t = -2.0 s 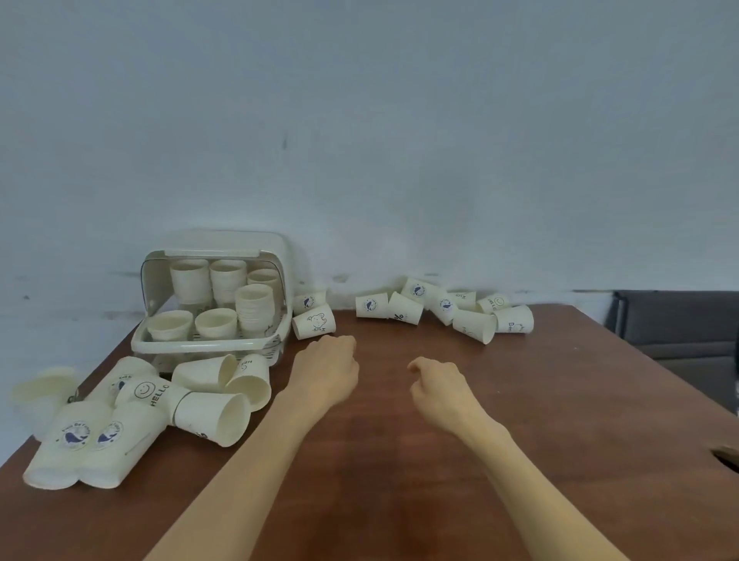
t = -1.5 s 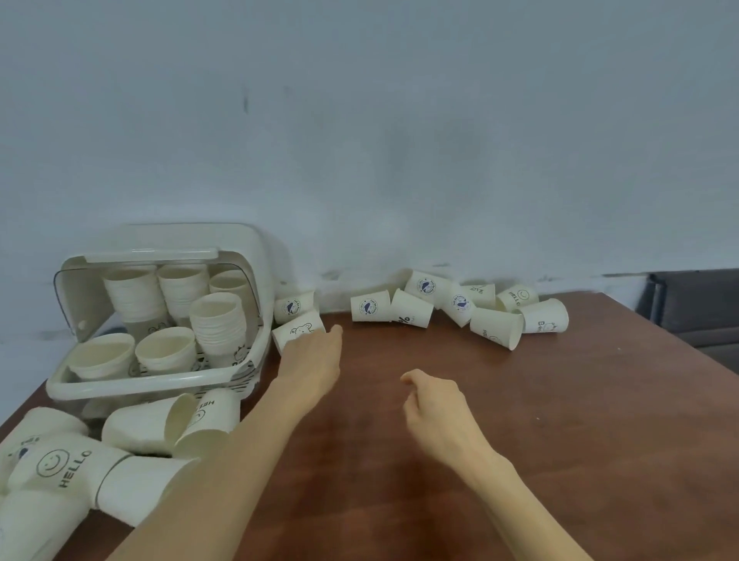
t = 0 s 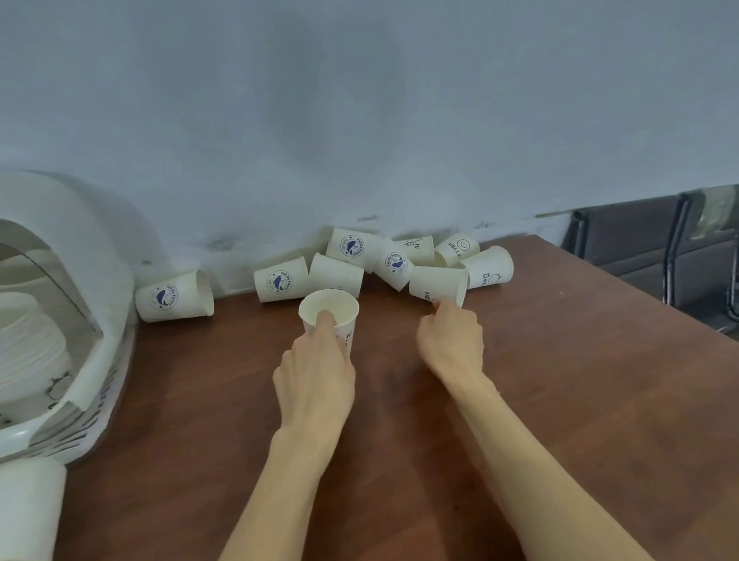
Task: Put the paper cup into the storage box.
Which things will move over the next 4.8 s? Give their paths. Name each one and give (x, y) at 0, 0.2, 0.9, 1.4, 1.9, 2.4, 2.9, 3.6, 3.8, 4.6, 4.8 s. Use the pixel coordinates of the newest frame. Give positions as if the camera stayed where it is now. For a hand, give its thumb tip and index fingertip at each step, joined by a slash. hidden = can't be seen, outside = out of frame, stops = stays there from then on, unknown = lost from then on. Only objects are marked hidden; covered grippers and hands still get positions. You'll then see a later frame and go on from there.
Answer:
white paper cup with bear print: (330, 318) (335, 312) (337, 313) (327, 310) (273, 343) (181, 369) (30, 428) outside outside outside outside
white paper cup with HELLO smiley: (439, 285) (442, 283) (428, 276) (396, 292) (360, 299) (322, 325) (218, 402) outside outside outside outside
left hand: (335, 329)/(332, 324) (339, 322)/(335, 328) (341, 322)/(338, 324) (332, 315)/(326, 328) (283, 354)/(281, 366) (188, 390)/(180, 410) (28, 482)/(63, 487) unknown
right hand: (438, 317)/(437, 307) (446, 307)/(457, 300) (442, 287)/(436, 284) (420, 292)/(419, 301) (380, 301)/(379, 309) (339, 322)/(333, 330) (213, 415)/(223, 418) outside outside outside outside

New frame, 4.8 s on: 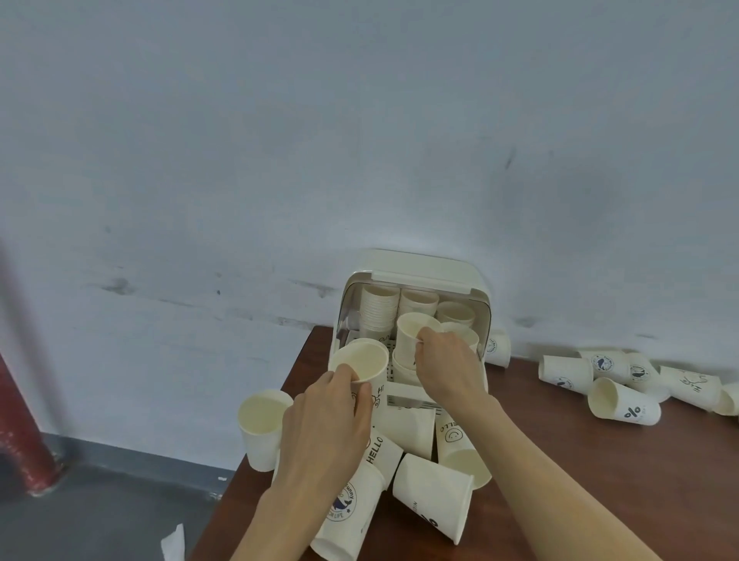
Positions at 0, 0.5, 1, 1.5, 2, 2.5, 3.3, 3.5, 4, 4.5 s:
white paper cup with bear print: (363, 365) (366, 348) (371, 311) (365, 346) stops
white paper cup with HELLO smiley: (413, 337) (412, 357) stops
left hand: (367, 378)/(359, 390) (369, 353)/(361, 370) (369, 324)/(364, 334) (364, 356)/(365, 359) (379, 355)/(373, 352) (481, 363)/(479, 350) (553, 356)/(551, 344) (563, 366)/(562, 353) (596, 381)/(595, 366) (586, 378)/(587, 364)
right hand: (431, 341)/(427, 347) (428, 377)/(423, 379) (429, 377)/(419, 378) (427, 382)/(419, 373) (436, 381)/(425, 348) (529, 370)/(523, 343) (595, 363)/(592, 343) (621, 368)/(615, 351) (647, 389)/(627, 371) (620, 414)/(607, 387)

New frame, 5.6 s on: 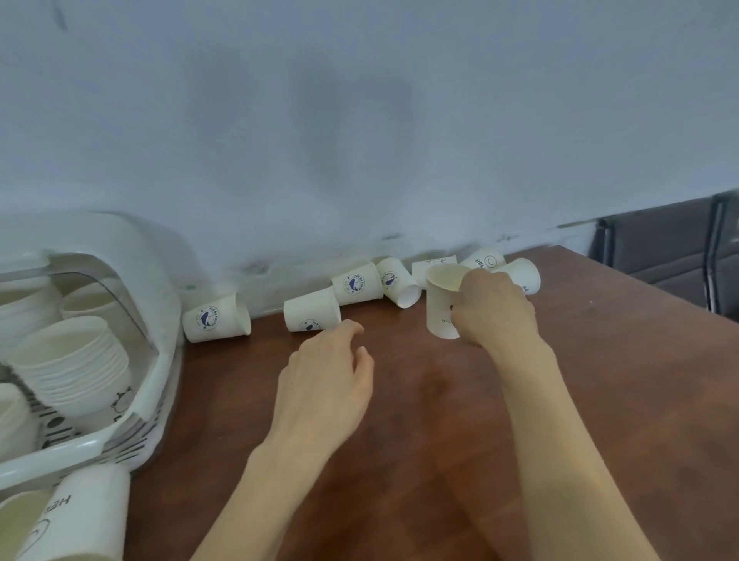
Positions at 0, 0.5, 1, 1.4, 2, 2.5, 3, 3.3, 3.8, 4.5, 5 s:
white paper cup with percent sign: (447, 301) (525, 284) (532, 286) (531, 277) (512, 274) (454, 281) (377, 296) (312, 308) (129, 326) (23, 348) outside
white paper cup with bear print: (430, 268) (430, 268) (430, 268) (435, 264) (438, 265) (345, 325) (273, 337) (211, 325) outside outside outside
left hand: (363, 343)/(367, 322) (429, 318)/(431, 306) (457, 282)/(464, 274) (438, 287)/(450, 275) (427, 284)/(434, 274) (345, 334)/(342, 352) (274, 348)/(272, 369) (208, 335)/(214, 354) outside/(19, 368) outside outside
right hand: (470, 306)/(468, 296) (544, 294)/(546, 280) (549, 292)/(552, 282) (546, 280)/(547, 273) (530, 280)/(530, 275) (477, 281)/(476, 281) (405, 295)/(413, 302) (350, 307)/(355, 311) (196, 313)/(209, 320) (115, 337)/(134, 349) (81, 347)/(102, 356)

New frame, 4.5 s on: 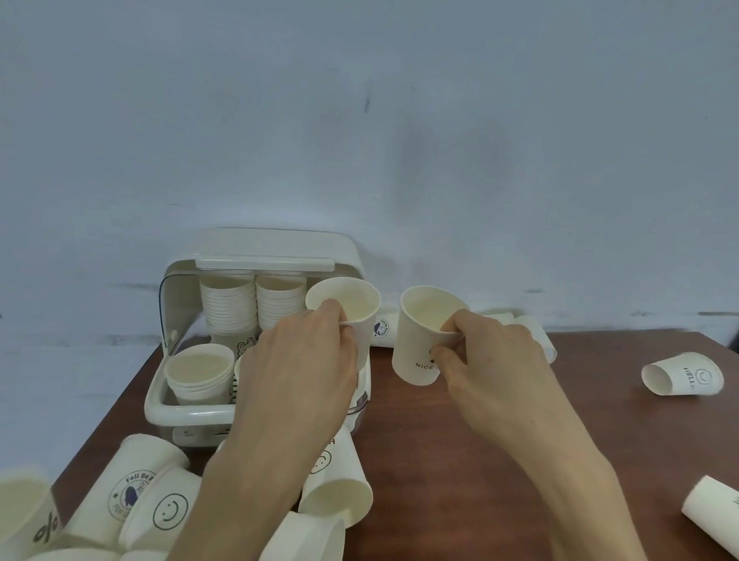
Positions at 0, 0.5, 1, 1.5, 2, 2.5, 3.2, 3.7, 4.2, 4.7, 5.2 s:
white paper cup with percent sign: (425, 335) (407, 337) (387, 344) (342, 333) (278, 308) (287, 315) (267, 340) (273, 361) (266, 361) (258, 361) (258, 361)
white paper cup with bear print: (349, 311) (327, 310) (277, 305) (199, 301) (198, 326) (213, 347) hidden hidden (192, 362) stops
left hand: (345, 315)/(341, 333) (322, 312)/(317, 333) (255, 307)/(266, 313) (179, 306)/(184, 318) (172, 331)/(180, 338) (188, 361)/(196, 352) (203, 340)/(208, 338) (208, 334)/(217, 342) (271, 319)/(281, 334) (347, 337)/(351, 346) (422, 374)/(412, 365)
right hand: (440, 338)/(446, 349) (421, 340)/(425, 349) (396, 348)/(400, 359) (344, 347)/(344, 350) (282, 318)/(284, 329) (290, 324)/(292, 334) (271, 343)/(274, 357) (286, 391)/(267, 368) (347, 358)/(320, 312) (465, 341)/(449, 307) (550, 344)/(547, 334)

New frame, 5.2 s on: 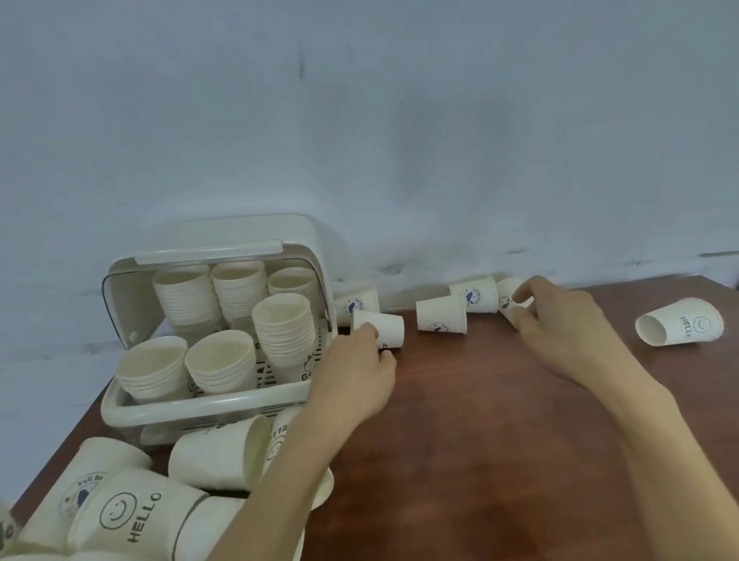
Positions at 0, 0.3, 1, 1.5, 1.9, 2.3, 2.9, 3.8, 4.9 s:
white paper cup with Bear lettering: (380, 329) (383, 325) (386, 316) (502, 339) (545, 332) (577, 331) (585, 330) (478, 382) outside
white paper cup with HELLO smiley: (679, 324) (679, 324) (679, 324) (679, 324) (679, 324) (646, 319) (626, 313) (533, 340) (409, 424)
left hand: (383, 348)/(377, 340) (390, 343)/(357, 319) (380, 317)/(377, 321) (499, 339)/(496, 342) (544, 337)/(539, 330) (578, 329)/(572, 333) (589, 329)/(584, 330) (475, 382)/(465, 384) outside
right hand: (516, 302)/(514, 293) (505, 298)/(504, 299) (529, 291)/(520, 293) (581, 284)/(573, 285) (638, 305)/(635, 303) (691, 309)/(718, 314) (680, 312)/(671, 310) (594, 358)/(602, 363) outside

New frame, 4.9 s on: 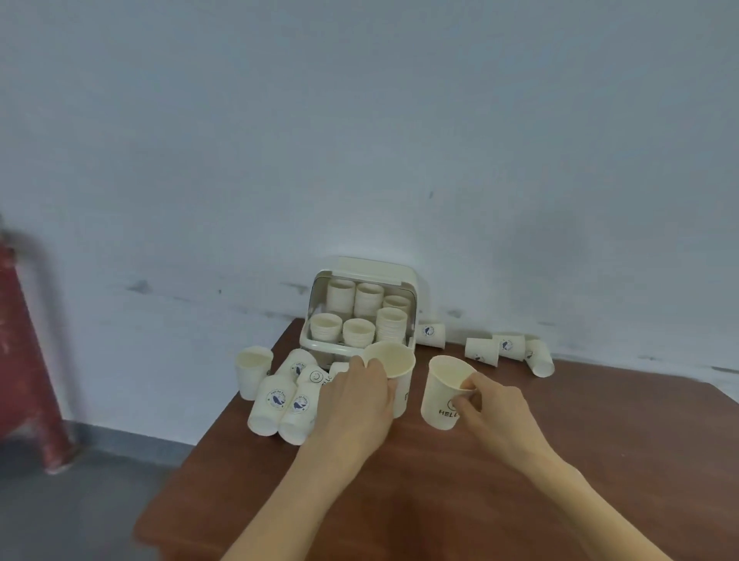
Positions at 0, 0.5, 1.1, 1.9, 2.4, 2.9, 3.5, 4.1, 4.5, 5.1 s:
white paper cup with Bear lettering: (391, 374) (329, 379) (319, 366) (311, 311) (318, 297) (316, 290) (321, 302) (323, 318) stops
white paper cup with HELLO smiley: (446, 392) (407, 399) (389, 368) (361, 305) (353, 313) (351, 320) stops
left hand: (390, 371)/(376, 378) (325, 373)/(313, 380) (315, 360)/(303, 375) (309, 306)/(306, 316) (315, 293)/(311, 303) (313, 290)/(310, 297) (308, 307)/(312, 303) (317, 319)/(320, 312) (300, 334)/(309, 321) (264, 366)/(276, 354)
right hand: (459, 398)/(460, 401) (417, 406)/(420, 407) (399, 376)/(402, 378) (372, 308)/(368, 313) (362, 312)/(362, 321) (358, 335)/(354, 335) (358, 331)/(354, 322) (377, 330)/(369, 323) (376, 354)/(369, 343) (352, 386)/(348, 370)

